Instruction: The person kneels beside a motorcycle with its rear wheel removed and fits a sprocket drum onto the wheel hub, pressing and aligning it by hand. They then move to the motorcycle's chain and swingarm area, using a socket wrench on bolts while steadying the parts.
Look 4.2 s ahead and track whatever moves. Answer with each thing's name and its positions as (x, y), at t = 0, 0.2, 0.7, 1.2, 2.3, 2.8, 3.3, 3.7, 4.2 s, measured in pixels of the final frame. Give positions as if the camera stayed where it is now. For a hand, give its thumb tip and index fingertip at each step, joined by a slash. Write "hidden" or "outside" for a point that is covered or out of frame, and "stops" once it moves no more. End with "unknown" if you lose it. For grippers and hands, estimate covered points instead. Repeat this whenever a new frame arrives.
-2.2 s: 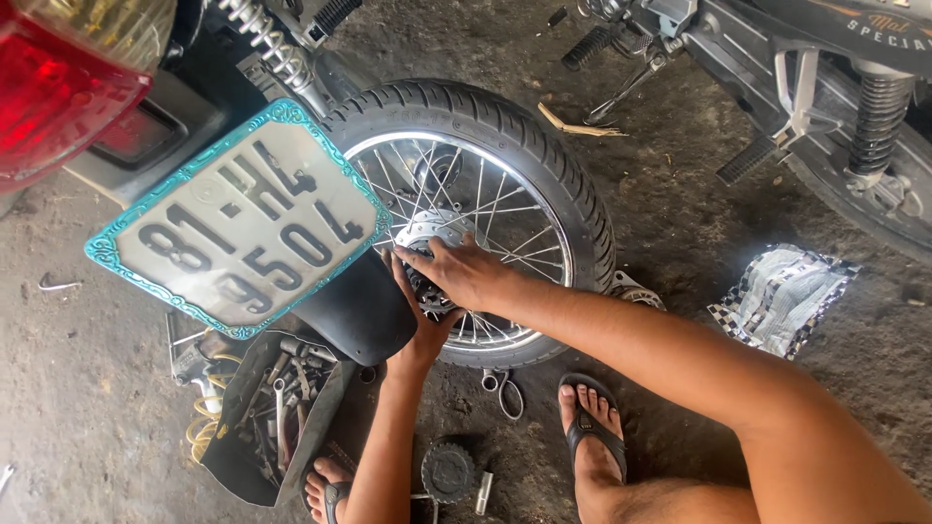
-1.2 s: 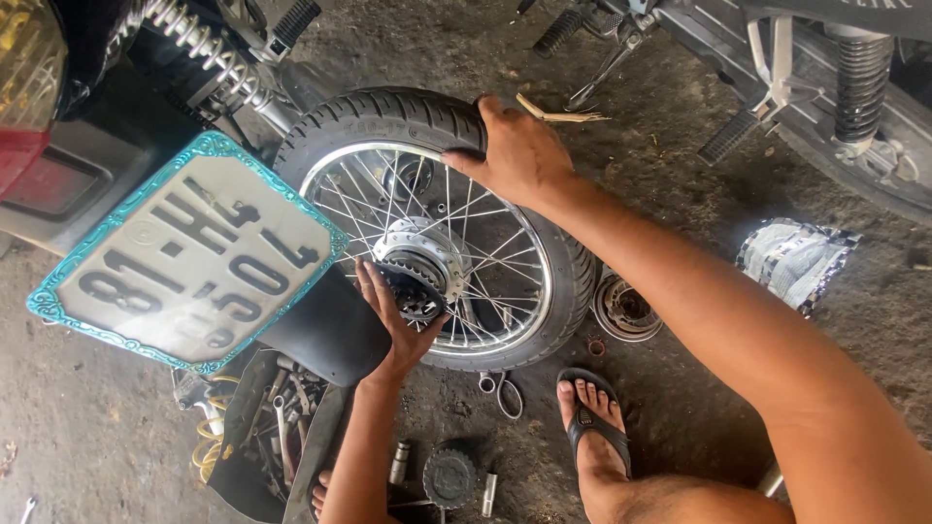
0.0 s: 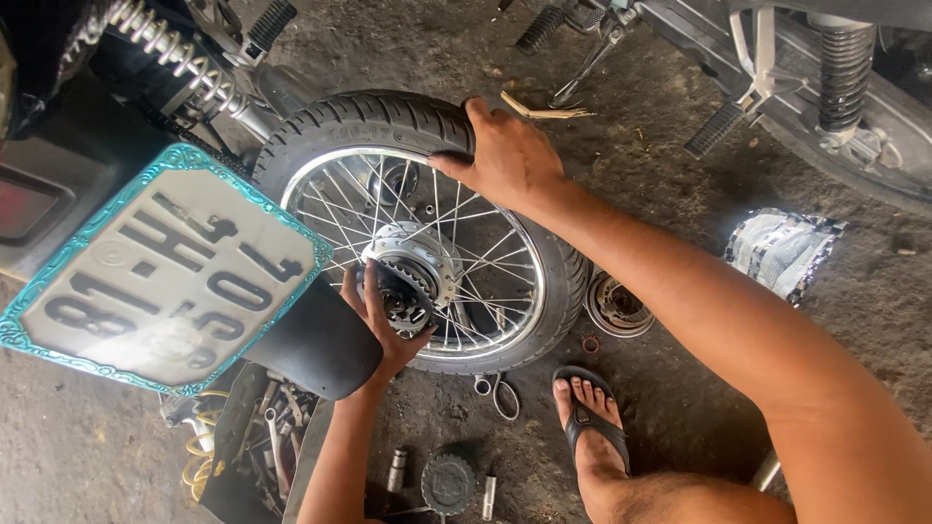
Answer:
spoked motorcycle rear wheel: (414, 245) (417, 243) (415, 242) (415, 242) (415, 243) (417, 246) (400, 260) stops
toothed sprocket drum: (399, 297) (400, 297) (403, 295) (404, 296) (401, 294) (403, 298) (390, 304) (379, 410) (407, 418)
left hand: (434, 331)/(367, 259) (433, 332)/(366, 259) (434, 329)/(370, 259) (429, 335)/(384, 258) (436, 330)/(376, 258) (438, 330)/(372, 258) (415, 320)/(347, 268) (396, 448)/(361, 366) (407, 443)/(385, 377)
right hand: (433, 163)/(481, 104) (435, 164)/(484, 100) (434, 163)/(479, 114) (429, 164)/(478, 111) (423, 162)/(475, 118) (423, 165)/(472, 116) (421, 165)/(471, 121) (422, 156)/(469, 110) (422, 154)/(474, 112)

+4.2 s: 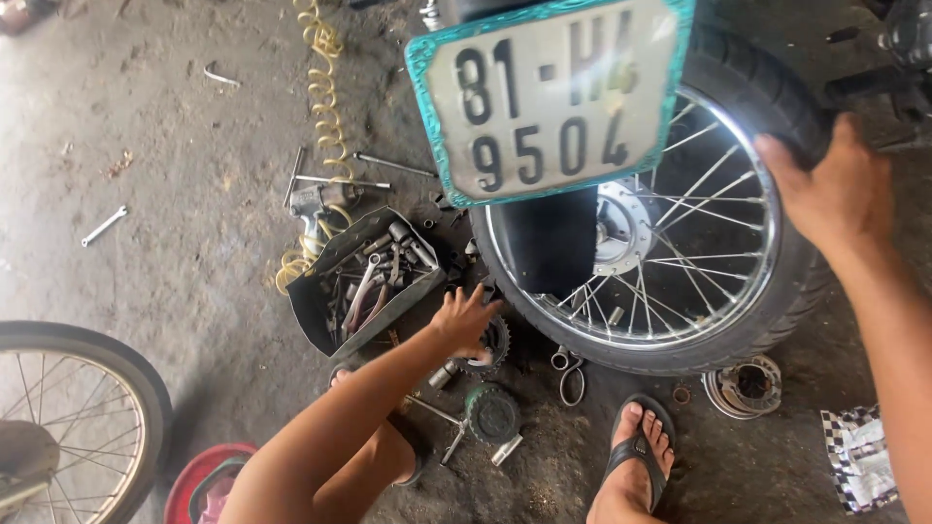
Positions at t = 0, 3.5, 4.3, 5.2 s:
toothed sprocket drum: (485, 341) (471, 323) stops
left hand: (476, 360)/(493, 296) (500, 282)/(510, 272) (585, 267)/(585, 255) (567, 259)/(569, 253)
right hand: (752, 145)/(820, 143) (844, 134)/(889, 112) (618, 267)/(627, 251) (625, 250)/(638, 191)

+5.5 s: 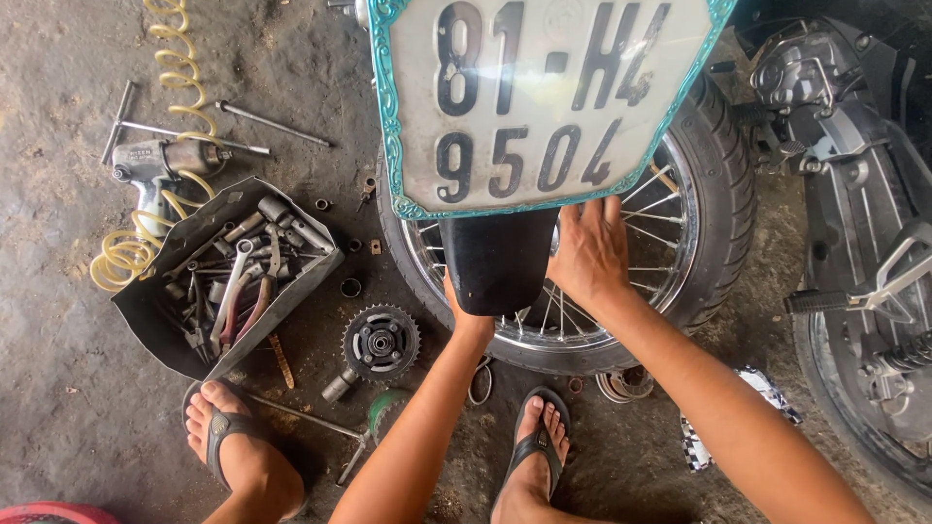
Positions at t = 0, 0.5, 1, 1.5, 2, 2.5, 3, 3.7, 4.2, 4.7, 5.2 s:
black rubber hub dampers: hidden hidden (521, 317) (537, 311) (541, 251) (533, 251) (532, 253) (522, 303) (514, 303) hidden hidden
left hand: (463, 257)/(473, 247) (478, 255)/(480, 249) (530, 331)/(524, 304) (533, 318)/(522, 305) (485, 270)/(477, 247) (485, 270)/(485, 251) (484, 269)/(489, 256) (476, 283)/(497, 292) (478, 295)/(477, 300) (473, 280)/(464, 259) (494, 252)/(486, 254)
right hand: (555, 253)/(571, 196) (558, 243)/(569, 190) (517, 315)/(520, 294) (541, 305)/(538, 295) (548, 256)/(554, 246) (547, 241)/(562, 241) (544, 252)/(583, 205) (523, 317)/(532, 305) (521, 321)/(524, 298) (543, 291)/(552, 275) (528, 301)/(534, 287)

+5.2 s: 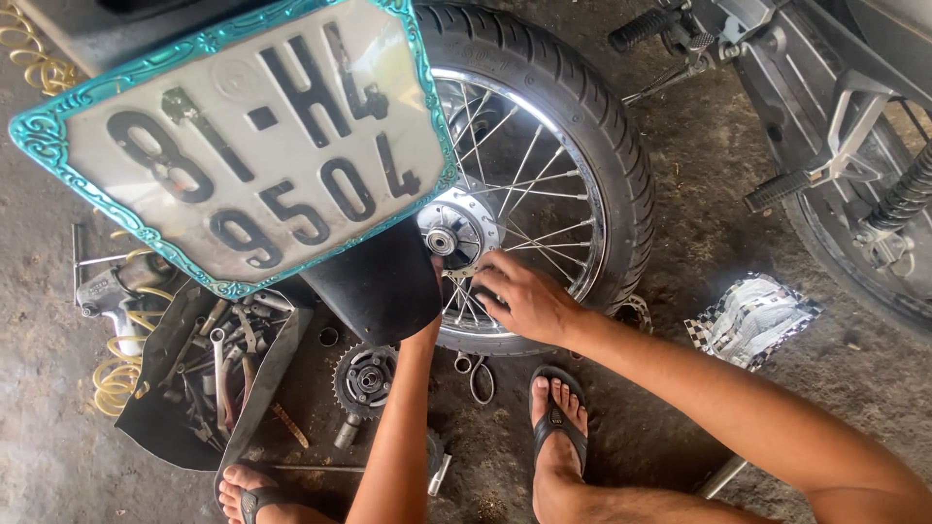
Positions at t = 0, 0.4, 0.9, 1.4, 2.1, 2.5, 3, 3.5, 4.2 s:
spoked motorcycle rear wheel: (469, 204) (469, 204) (469, 204) (469, 204) (469, 204) (469, 204) (469, 204) (469, 204) (505, 217)
toothed sprocket drum: (367, 378) (367, 378) (367, 378) (367, 378) (367, 378) (367, 378) (367, 378) (367, 378) (387, 382)
black rubber hub dampers: hidden hidden (461, 311) (463, 296) (459, 290) (430, 236) (424, 241) (425, 242) hidden
left hand: (440, 260)/(436, 263) (433, 269)/(425, 267) (433, 291)/(451, 265) (462, 311)/(448, 289) (455, 305)/(446, 284) (380, 280)/(385, 258) (399, 286)/(395, 262) (409, 290)/(400, 263) (430, 410)/(377, 342)
right hand: (478, 299)/(480, 283) (478, 306)/(482, 290) (455, 318)/(447, 284) (473, 307)/(476, 288) (463, 302)/(439, 262) (430, 232)/(428, 225) (439, 225)/(434, 217) (431, 234)/(453, 220) (634, 98)/(652, 68)

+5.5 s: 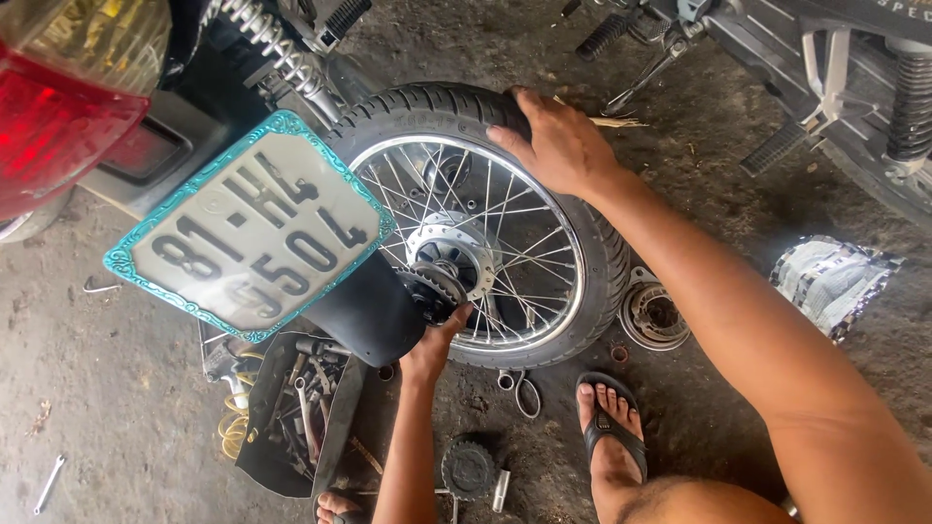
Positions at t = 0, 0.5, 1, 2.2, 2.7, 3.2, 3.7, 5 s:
spoked motorcycle rear wheel: (463, 240) (464, 239) (497, 258) (505, 219) stops
toothed sprocket drum: (431, 295) (412, 330) (146, 457) outside (12, 407) (141, 330) (170, 330) (305, 293)
motorcycle drive chain: hidden hidden hidden hidden (248, 187) (248, 187) (248, 187) (230, 198)
left hand: (470, 307)/(449, 288) (443, 328)/(409, 313) (391, 356)/(328, 348) (321, 343)/(282, 318) (269, 300)/(250, 281) (325, 280)/(291, 270) (353, 310)/(312, 272) (331, 200)/(296, 186)
right hand: (492, 135)/(527, 85) (490, 162)/(526, 89) (539, 199)/(595, 125) (480, 331)/(475, 303) (263, 300)/(262, 288) (281, 284)/(303, 243) (280, 296)/(299, 259) (396, 278)/(418, 268)

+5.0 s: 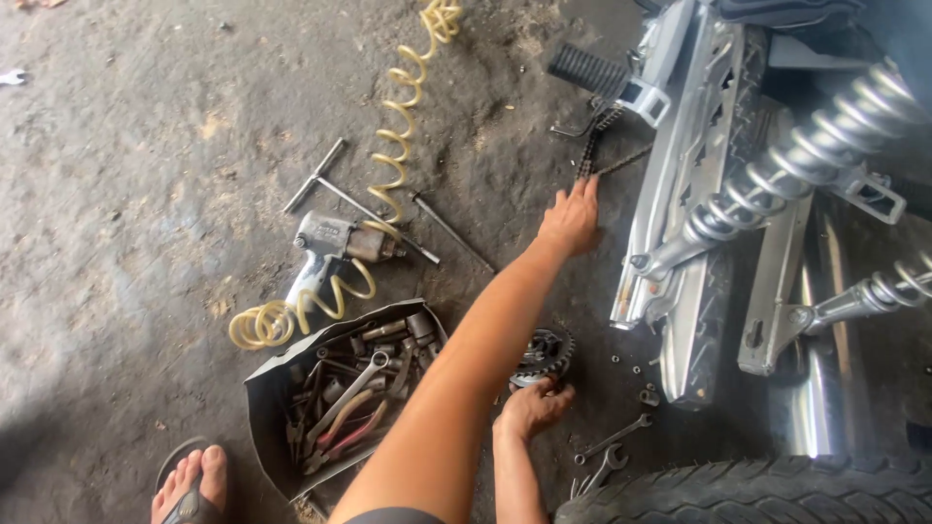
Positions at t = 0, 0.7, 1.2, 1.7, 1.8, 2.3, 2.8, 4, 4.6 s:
toothed sprocket drum: (539, 360) (537, 354) (571, 354) (582, 319) (581, 323) (571, 305) (567, 298) stops
motorcycle drive chain: (597, 153) (603, 155) (592, 238) (579, 292) (581, 294) (579, 286) (573, 286) (573, 270) (581, 277)
left hand: (599, 235)/(592, 173) (627, 235)/(624, 190) (570, 313)/(575, 280) (535, 333)/(542, 315) (539, 335)/(546, 313) (543, 338)/(549, 314) (547, 333)/(563, 297) (526, 304)/(528, 283) (542, 331)/(556, 306)
right hand: (555, 376)/(571, 384) (554, 373)/(572, 377) (586, 372)/(591, 375) (601, 345)/(619, 346) (608, 342)/(621, 339) (595, 316)/(613, 315) (584, 311)/(591, 304) (587, 313)/(595, 307) (585, 314)/(587, 303)

